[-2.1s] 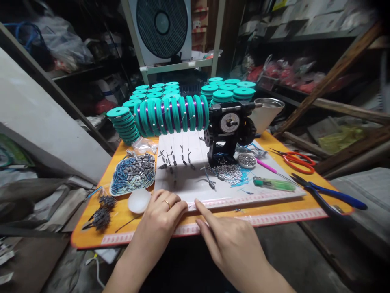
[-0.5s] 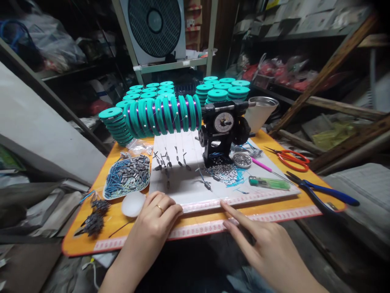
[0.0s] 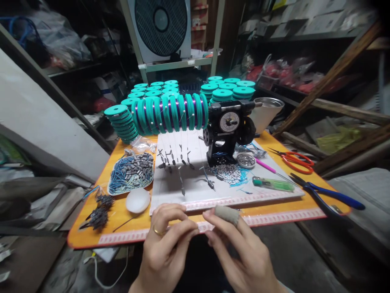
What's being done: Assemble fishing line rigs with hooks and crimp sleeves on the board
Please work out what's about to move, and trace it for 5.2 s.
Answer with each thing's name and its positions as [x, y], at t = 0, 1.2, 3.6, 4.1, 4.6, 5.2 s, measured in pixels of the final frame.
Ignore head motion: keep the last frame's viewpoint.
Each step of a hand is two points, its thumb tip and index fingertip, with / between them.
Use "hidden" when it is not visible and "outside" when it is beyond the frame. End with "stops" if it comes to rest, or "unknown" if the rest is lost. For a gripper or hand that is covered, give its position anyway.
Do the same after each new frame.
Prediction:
thin fishing line rig with small blue connector: [202, 228] [193, 235] [185, 242] [198, 239] [214, 235] [194, 227]
left hand: [187, 225]/[197, 228] [187, 245]/[186, 240] unknown
right hand: [214, 235]/[205, 218] [203, 232]/[190, 231] [287, 217]/[284, 215] unknown

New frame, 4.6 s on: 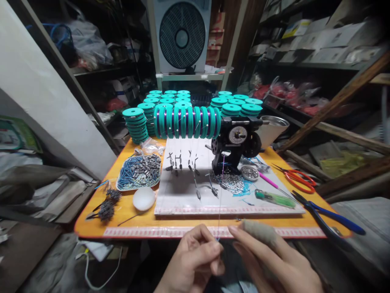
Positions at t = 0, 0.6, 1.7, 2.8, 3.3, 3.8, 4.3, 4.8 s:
thin fishing line rig with small blue connector: [218, 238] [200, 227] [207, 236] [240, 247] [252, 254] [246, 252] [240, 251] [227, 242]
left hand: [221, 243]/[213, 254] [191, 231]/[202, 233] [201, 241]/[213, 239] [244, 251]/[241, 257] [253, 253]/[249, 269] [232, 255]/[250, 264] [228, 254]/[241, 265] [217, 246]/[232, 249]
right hand: [242, 246]/[227, 229] [204, 213]/[196, 217] [213, 225]/[202, 233] [261, 263]/[243, 249] [291, 286]/[261, 269] [279, 277]/[257, 271] [265, 265]/[256, 270] [237, 231]/[221, 236]

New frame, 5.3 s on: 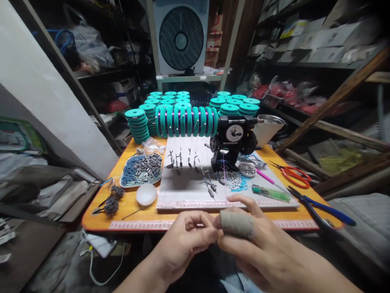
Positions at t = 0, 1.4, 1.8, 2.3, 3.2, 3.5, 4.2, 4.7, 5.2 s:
thin fishing line rig with small blue connector: [219, 232] [221, 233] [222, 227] [223, 234] [224, 235] [228, 230] [225, 232] [223, 237] [225, 231]
left hand: [223, 232]/[214, 240] [220, 231]/[216, 242] [217, 234]/[228, 238] [223, 232]/[215, 249] [225, 233]/[220, 249] [221, 240]/[234, 245] [219, 240]/[230, 245] [221, 236]/[218, 248] [221, 244]/[234, 248]
right hand: [235, 237]/[221, 242] [229, 239]/[229, 249] [227, 215]/[221, 224] [230, 242]/[229, 245] [229, 245]/[229, 249] [225, 213]/[218, 218] [226, 222]/[220, 227] [229, 245]/[227, 249] [225, 218]/[219, 225]

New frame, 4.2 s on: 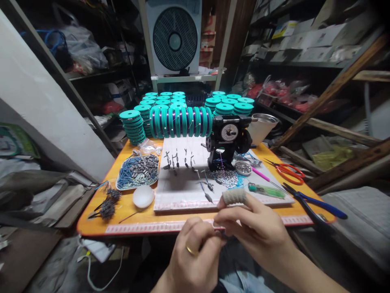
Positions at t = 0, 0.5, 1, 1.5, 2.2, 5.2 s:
thin fishing line rig with small blue connector: [222, 231] [220, 236] [222, 230] [221, 236] [224, 228] [229, 241]
left hand: [216, 239]/[227, 243] [218, 235]/[215, 248] [218, 243]/[231, 246] [219, 234]/[216, 251] [220, 247]/[232, 248] [227, 241]/[231, 249]
right hand: [223, 221]/[217, 227] [226, 244]/[224, 247] [221, 217]/[216, 224] [224, 246]/[225, 249] [216, 212]/[210, 218] [236, 253]/[234, 252]

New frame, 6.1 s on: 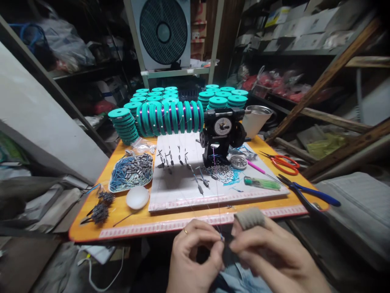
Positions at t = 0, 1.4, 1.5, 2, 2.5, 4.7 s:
right hand: [234, 243]/[231, 253] [228, 255]/[229, 268] [227, 255]/[228, 266] [222, 252]/[226, 265] [228, 248]/[227, 258] [235, 245]/[234, 243]

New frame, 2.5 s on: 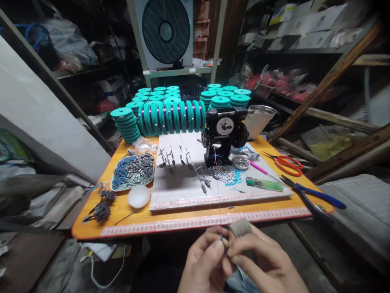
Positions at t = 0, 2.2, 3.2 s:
left hand: [224, 241]/[226, 244] [221, 240]/[223, 245] [233, 257]/[227, 247]
right hand: [229, 249]/[228, 259] [237, 246]/[235, 245] [246, 228]/[228, 218]

